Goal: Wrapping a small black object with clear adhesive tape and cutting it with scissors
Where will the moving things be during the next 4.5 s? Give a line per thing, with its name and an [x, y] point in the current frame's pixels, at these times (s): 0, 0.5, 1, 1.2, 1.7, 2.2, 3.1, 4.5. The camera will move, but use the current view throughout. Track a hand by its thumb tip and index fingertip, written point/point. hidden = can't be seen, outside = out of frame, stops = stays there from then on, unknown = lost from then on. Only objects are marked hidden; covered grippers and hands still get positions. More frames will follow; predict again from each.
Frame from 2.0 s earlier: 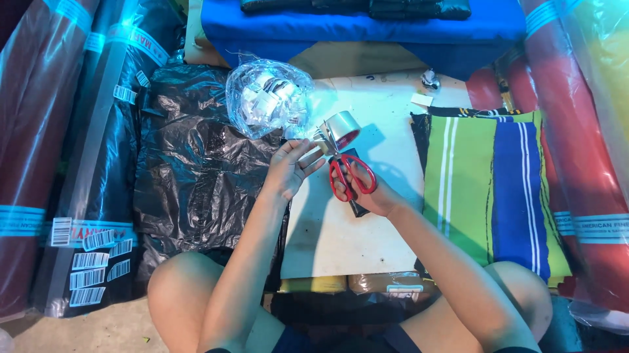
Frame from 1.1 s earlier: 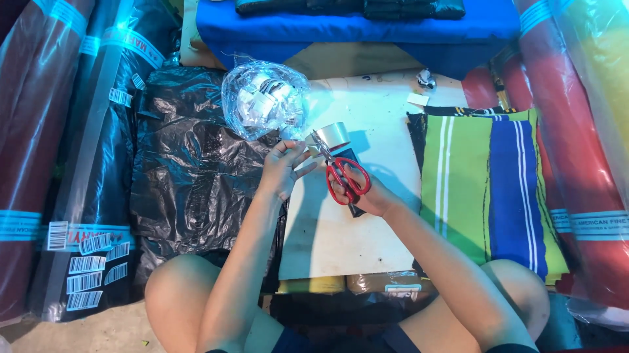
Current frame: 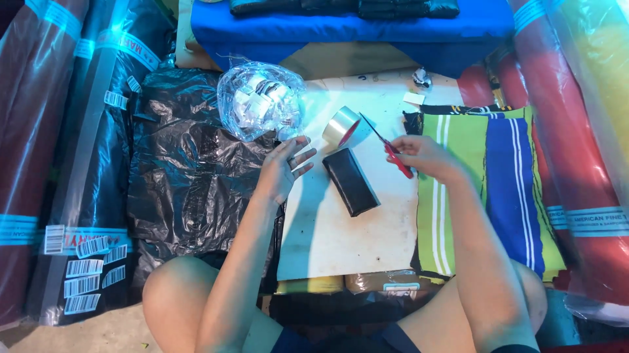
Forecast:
red-handled scissors: [391, 151] [363, 143] [372, 127] stops
roll of clear tape: [341, 127] [346, 127] [386, 100] stops
small black package: [351, 182] [351, 182] [351, 182] [351, 182] [351, 182] [348, 180] [352, 183] [326, 184]
strip of clear tape: [306, 150] [321, 155] [324, 160] [325, 162] [341, 179] [342, 182] hidden hidden
left hand: [295, 141]/[305, 138] [310, 148]/[319, 145] [318, 155]/[324, 151] [327, 162]/[328, 152] [345, 186]/[340, 170] [343, 188]/[339, 163] [336, 186]/[321, 154] [313, 161]/[305, 158]
right hand: [388, 158]/[389, 149] [360, 144]/[369, 139] [379, 125]/[383, 114] [367, 146]/[361, 147] [339, 169]/[345, 164] [352, 179]/[356, 161] [366, 167]/[371, 153] [352, 179]/[348, 160]

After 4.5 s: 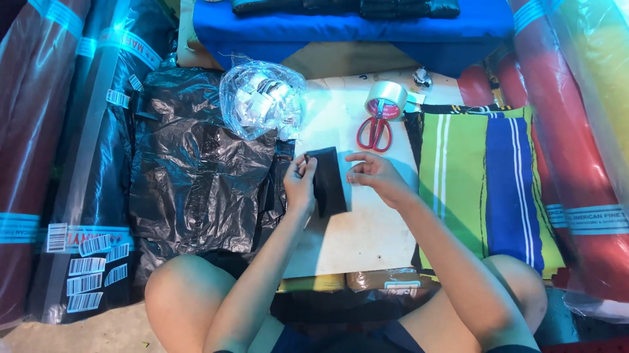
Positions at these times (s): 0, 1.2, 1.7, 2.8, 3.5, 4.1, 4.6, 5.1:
small black package: [325, 182] [336, 193] [336, 195] [332, 195] [332, 195] [344, 185] [341, 183] [348, 176]
left hand: [312, 160]/[304, 156] [339, 168]/[337, 158] [333, 171]/[340, 167] [323, 175]/[334, 174] [322, 173]/[332, 171] [327, 173]/[330, 163] [330, 175]/[332, 164] [337, 168]/[340, 157]
right hand: [352, 177]/[348, 158] [349, 182]/[343, 177] [350, 185]/[343, 181] [356, 180]/[348, 164] [355, 185]/[351, 164] [343, 171]/[347, 161] [343, 168]/[349, 163] [357, 154]/[364, 151]

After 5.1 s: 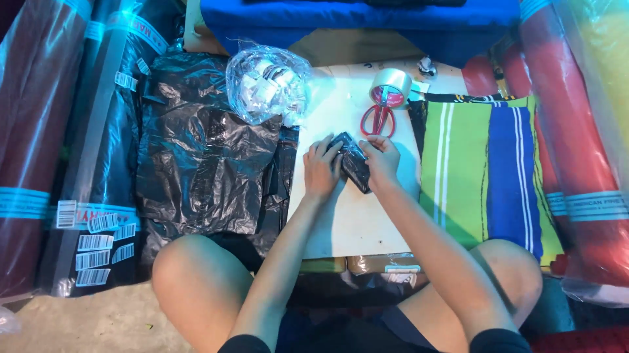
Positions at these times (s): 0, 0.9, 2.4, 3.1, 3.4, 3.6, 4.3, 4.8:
right hand: [361, 141]/[368, 139] [356, 138]/[355, 138] [350, 140]/[351, 141] [355, 140]/[368, 136] [361, 132]/[370, 122] [347, 140]/[346, 139] [352, 142]/[353, 143] [356, 147]/[345, 139]

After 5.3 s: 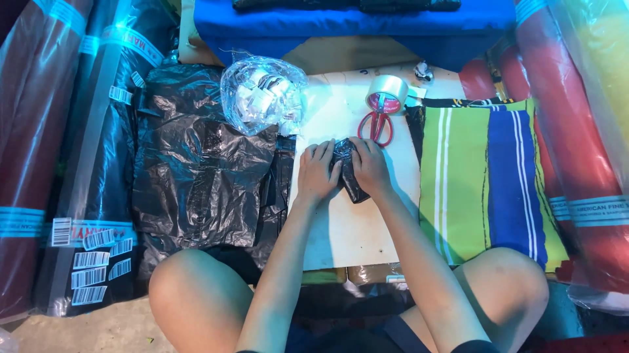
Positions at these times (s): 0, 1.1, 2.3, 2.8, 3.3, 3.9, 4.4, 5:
small black package: [350, 172] [349, 176] [334, 151] [336, 162] [343, 169] [338, 170] [338, 167] [348, 156]
left hand: [340, 160]/[334, 142] [341, 170]/[327, 143] [312, 157]/[313, 144] [307, 146]/[312, 152] [307, 146]/[309, 148] [332, 183]/[329, 155] [330, 181]/[320, 153] [325, 167]/[318, 131]
right hand: [354, 148]/[347, 136] [356, 154]/[355, 142] [355, 161]/[346, 155] [360, 148]/[357, 141] [379, 140]/[361, 156] [337, 187]/[343, 157] [350, 182]/[350, 155] [369, 166]/[371, 152]

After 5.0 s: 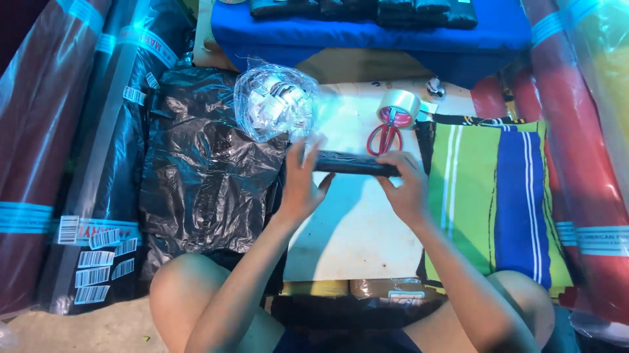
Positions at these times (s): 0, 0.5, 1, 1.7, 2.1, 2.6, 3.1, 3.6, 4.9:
small black package: [354, 164] [349, 163] [348, 173] [340, 174] [339, 179] [338, 180] [343, 179] [340, 180] [345, 170]
left hand: [330, 173]/[324, 137] [335, 172]/[308, 130] [328, 166]/[329, 155] [333, 172]/[323, 145] [346, 183]/[340, 151] [343, 193]/[337, 165] [352, 202]/[342, 163] [343, 199]/[326, 164] [258, 99]/[263, 98]
right hand: [374, 174]/[376, 160] [373, 166]/[390, 134] [371, 167]/[368, 166] [363, 188]/[356, 181] [351, 195]/[346, 178] [342, 197]/[339, 169] [340, 212]/[336, 186] [339, 207]/[348, 169] [353, 185]/[363, 157]

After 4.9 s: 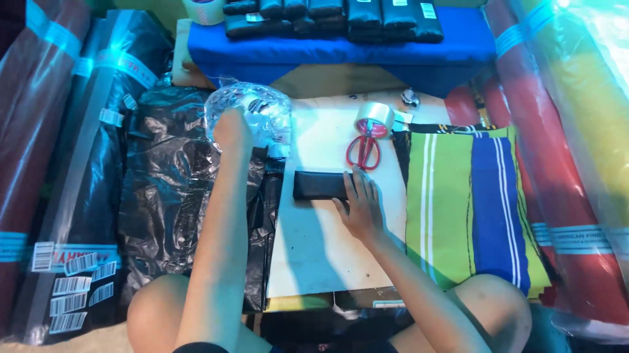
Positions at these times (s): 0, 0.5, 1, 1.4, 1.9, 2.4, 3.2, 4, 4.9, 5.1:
left hand: [239, 116]/[244, 115] [241, 130]/[238, 120] [243, 131]/[241, 130] [241, 135]/[239, 129] [271, 157]/[272, 162] [311, 196]/[312, 202] [316, 198]/[314, 206] [317, 201]/[320, 205] [325, 201]/[319, 181] [325, 211]/[325, 198]
right hand: [333, 198]/[342, 171] [334, 198]/[344, 172] [336, 197]/[348, 172] [338, 196]/[349, 172] [336, 195]/[346, 173] [324, 204]/[323, 208] [332, 207]/[335, 213] [326, 213]/[325, 199] [330, 209]/[329, 197] [331, 209]/[325, 199]

